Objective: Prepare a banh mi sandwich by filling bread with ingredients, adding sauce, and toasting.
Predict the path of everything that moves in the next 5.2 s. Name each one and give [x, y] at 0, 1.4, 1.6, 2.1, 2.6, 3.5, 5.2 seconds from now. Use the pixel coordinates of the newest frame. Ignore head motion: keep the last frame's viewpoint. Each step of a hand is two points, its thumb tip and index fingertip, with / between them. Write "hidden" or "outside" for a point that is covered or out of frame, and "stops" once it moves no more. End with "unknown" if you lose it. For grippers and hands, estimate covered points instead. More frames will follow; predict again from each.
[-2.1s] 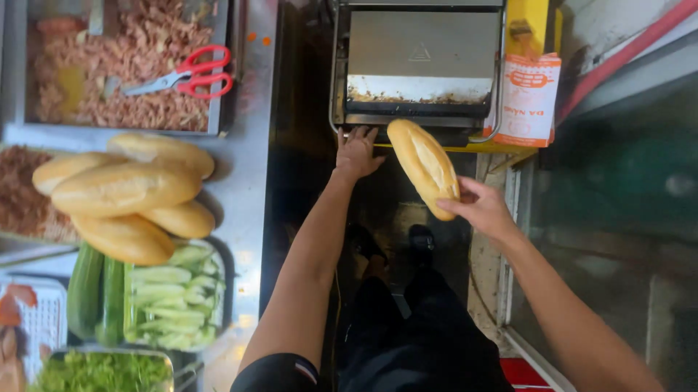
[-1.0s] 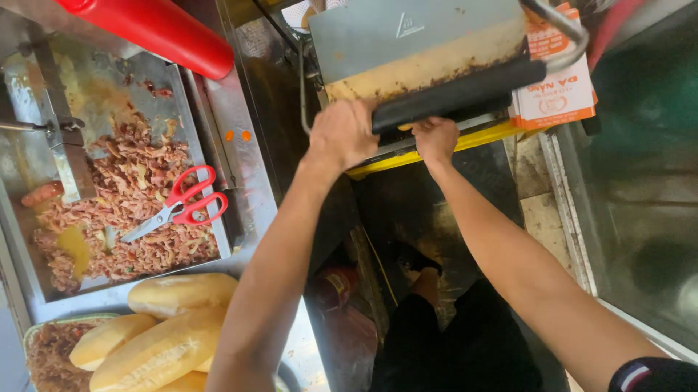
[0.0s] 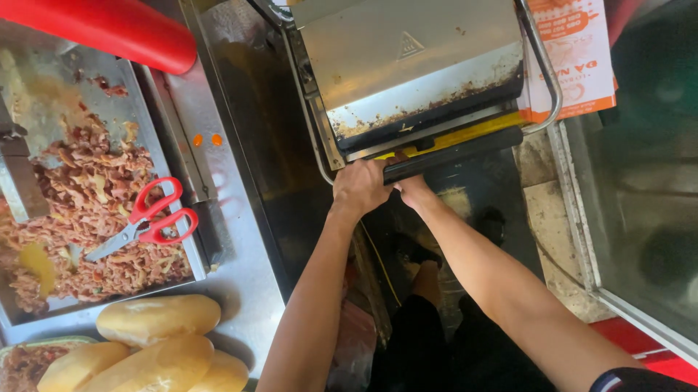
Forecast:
steel sandwich press lid: [414, 65] [369, 106] [374, 105] [383, 108] [382, 104] [393, 80] hidden
orange-handled pastry brush: hidden [510, 19] outside outside outside [591, 8] [367, 112]
left hand: [395, 188]/[386, 173] [384, 198]/[365, 193] [385, 193]/[366, 208] [382, 194]/[368, 213] [380, 192]/[367, 212] [379, 202]/[364, 186] unknown
right hand: [397, 153]/[391, 157] [492, 51]/[494, 30] [508, 16]/[509, 4] outside outside outside [372, 114]/[364, 106]

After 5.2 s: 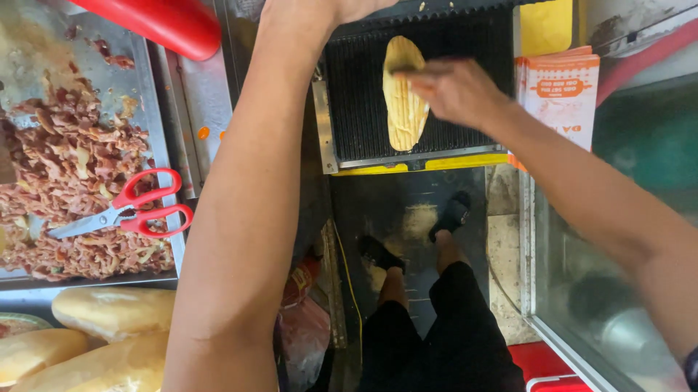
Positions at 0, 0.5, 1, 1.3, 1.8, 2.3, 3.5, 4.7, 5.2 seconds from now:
steel sandwich press lid: hidden hidden [450, 8] [469, 13] [424, 59] [419, 49] [403, 47] stops
orange-handled pastry brush: [420, 72] [422, 129] [412, 78] [508, 108] [545, 13] stops
white and orange paper bag: [561, 103] [561, 103] [561, 103] [561, 103] [561, 103] [550, 74] [382, 223] [265, 357] [370, 205]
metal tongs: hidden hidden hidden hidden hidden hidden hidden [186, 303] [387, 108]
right hand: [410, 83]/[402, 75] [423, 139]/[418, 125] [405, 92]/[393, 83] [511, 123]/[506, 99] [592, 70]/[595, 56] [554, 112]/[563, 117] [340, 174]/[339, 155] [223, 298]/[202, 271] [417, 144]/[409, 146]

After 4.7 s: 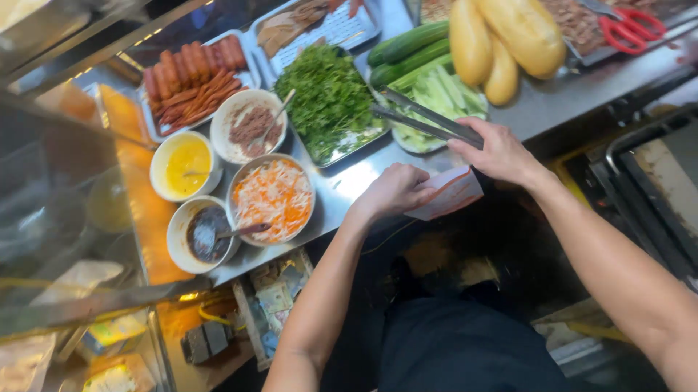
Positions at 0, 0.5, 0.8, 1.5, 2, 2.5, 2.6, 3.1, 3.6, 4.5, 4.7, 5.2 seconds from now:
steel sandwich press lid: [671, 180] [671, 180] [649, 218] [692, 237] [691, 238] [677, 234] [676, 233] [672, 225] [668, 222] [663, 229] [664, 233] [683, 238]
white and orange paper bag: [449, 193] [540, 233] [526, 235] [542, 250] [537, 248] [526, 239] [526, 240] [523, 241] [522, 242] [518, 243] [518, 245] [542, 251]
metal tongs: [428, 119] [655, 212] [645, 273] [614, 288] [626, 291] [640, 291] [645, 291] [654, 291] [649, 282] [651, 285] [654, 286] [658, 296]
left hand: [434, 189]/[423, 190] [534, 231]/[526, 221] [530, 223]/[534, 218] [541, 248]/[545, 239] [542, 250]/[541, 242] [533, 244]/[537, 234] [531, 243]/[536, 232] [531, 243]/[532, 231] [528, 246]/[527, 237] [526, 247]/[523, 238] [528, 249]/[527, 243] [553, 254]/[544, 237]
right hand: [451, 145]/[458, 122] [639, 247]/[623, 243] [630, 299]/[616, 294] [602, 316]/[586, 303] [609, 318]/[592, 304] [621, 318]/[604, 306] [624, 318]/[607, 307] [634, 318]/[613, 308] [632, 310]/[614, 295] [633, 312]/[614, 298] [636, 314]/[617, 301] [640, 319]/[619, 309]

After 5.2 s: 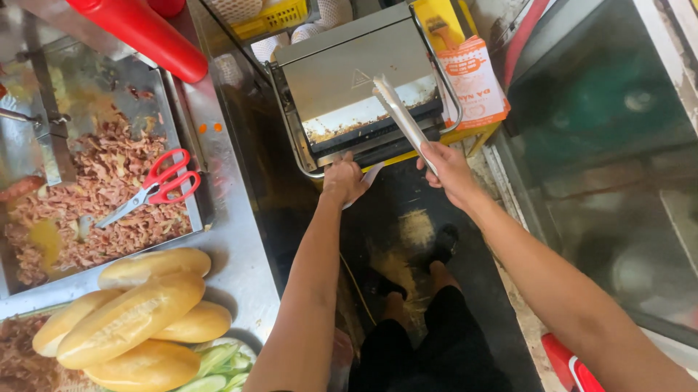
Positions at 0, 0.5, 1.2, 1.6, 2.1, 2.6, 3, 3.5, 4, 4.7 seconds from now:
steel sandwich press lid: [360, 83] [359, 94] [365, 90] [368, 87] [365, 89] [360, 88] [361, 87] [360, 86] [365, 61] [330, 50]
white and orange paper bag: [368, 179] [364, 187] [371, 185] [371, 183] [371, 186] [360, 187] [358, 185] [355, 184] [323, 105] [320, 82]
metal tongs: [406, 122] [406, 129] [413, 133] [411, 136] [413, 141] [414, 142] [416, 143] [413, 145] [408, 172] [396, 164]
left hand: [369, 176]/[354, 176] [362, 188]/[349, 188] [366, 193]/[354, 185] [367, 193]/[356, 182] [364, 193]/[352, 180] [354, 194]/[346, 178] [353, 192]/[347, 180] [349, 191]/[341, 174] [294, 105]/[295, 104] [303, 85]/[281, 81]
right hand: [424, 145]/[417, 153] [426, 153]/[419, 160] [432, 157]/[425, 163] [431, 159]/[423, 167] [435, 163]/[425, 169] [436, 164]/[426, 170] [438, 166]/[426, 169] [435, 168]/[424, 172] [434, 189]/[421, 189] [404, 183]/[410, 169]

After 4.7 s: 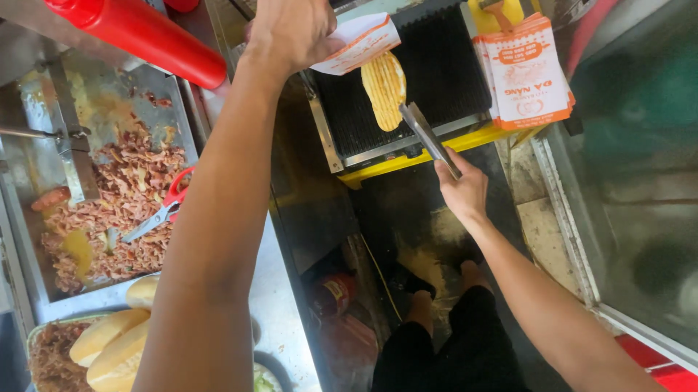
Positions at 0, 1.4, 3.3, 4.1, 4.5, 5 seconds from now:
steel sandwich press lid: [376, 8] [147, 123] stops
white and orange paper bag: [360, 45] outside hidden outside stops
metal tongs: [430, 140] outside hidden hidden hidden outside
clear plastic bag: hidden hidden hidden [103, 209] [79, 317] [47, 383]
left hand: [341, 47]/[318, 41] [34, 360]/[19, 366] unknown
right hand: [437, 162]/[444, 147] [149, 193]/[138, 174] unknown

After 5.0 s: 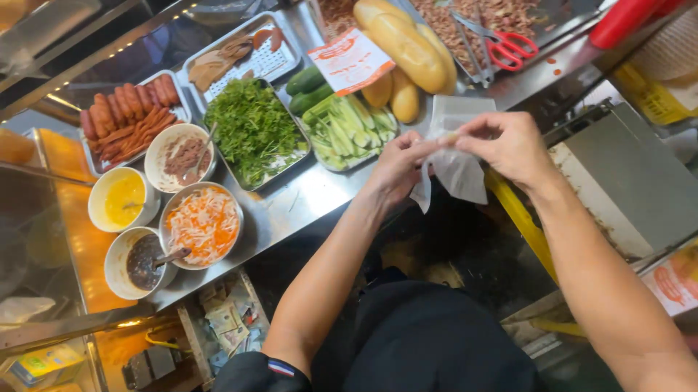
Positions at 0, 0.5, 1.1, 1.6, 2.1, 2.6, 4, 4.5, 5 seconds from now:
bread roll: hidden hidden hidden hidden hidden hidden [619, 299] [607, 319] outside
steel sandwich press lid: [622, 180] [622, 180] [622, 180] [622, 180] [622, 180] [622, 180] outside outside outside
white and orange paper bag: [351, 61] [351, 61] [351, 61] [361, 49] [542, 77] [582, 285] outside outside [662, 366]
metal tongs: [472, 49] [472, 49] [472, 49] [472, 38] [515, 18] [648, 260] [606, 356] [584, 368] outside
clear plastic bag: [456, 150] [353, 138] [319, 125] [254, 170] [254, 170] [254, 170] hidden hidden hidden
left hand: [436, 140]/[417, 149] [341, 122]/[328, 135] [335, 173]/[318, 137] [358, 115]/[355, 111] [453, 119]/[434, 141] [503, 256]/[500, 247] [625, 260]/[632, 246] [650, 271]/[657, 260] [530, 296]/[526, 281]
right hand: [459, 140]/[460, 131] [391, 161]/[407, 89] [384, 150]/[378, 115] [465, 82]/[487, 59] [478, 92]/[475, 79] [547, 284]/[566, 275] [520, 335]/[518, 332] [500, 353]/[502, 348] outside

